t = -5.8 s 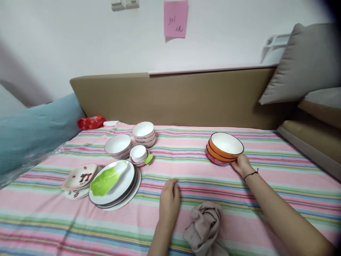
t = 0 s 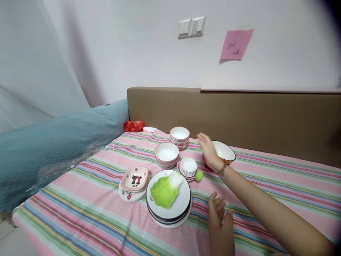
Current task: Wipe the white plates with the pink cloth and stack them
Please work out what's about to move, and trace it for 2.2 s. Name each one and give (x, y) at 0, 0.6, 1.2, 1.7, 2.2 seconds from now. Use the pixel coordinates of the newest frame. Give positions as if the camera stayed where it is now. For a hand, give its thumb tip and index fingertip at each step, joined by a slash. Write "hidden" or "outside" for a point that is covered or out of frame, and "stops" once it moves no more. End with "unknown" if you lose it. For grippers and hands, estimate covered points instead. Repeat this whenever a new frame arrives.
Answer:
stack of orange and red bowls: (221, 156) (218, 155) (202, 148) (199, 147) (205, 146)
left hand: (230, 211)/(217, 195) (225, 207)/(214, 193) (230, 215)/(221, 198) (233, 216)/(226, 198) outside/(271, 251)
right hand: (202, 138)/(202, 133) (225, 160)/(220, 156) (210, 150)/(205, 149) (206, 149)/(200, 148) outside

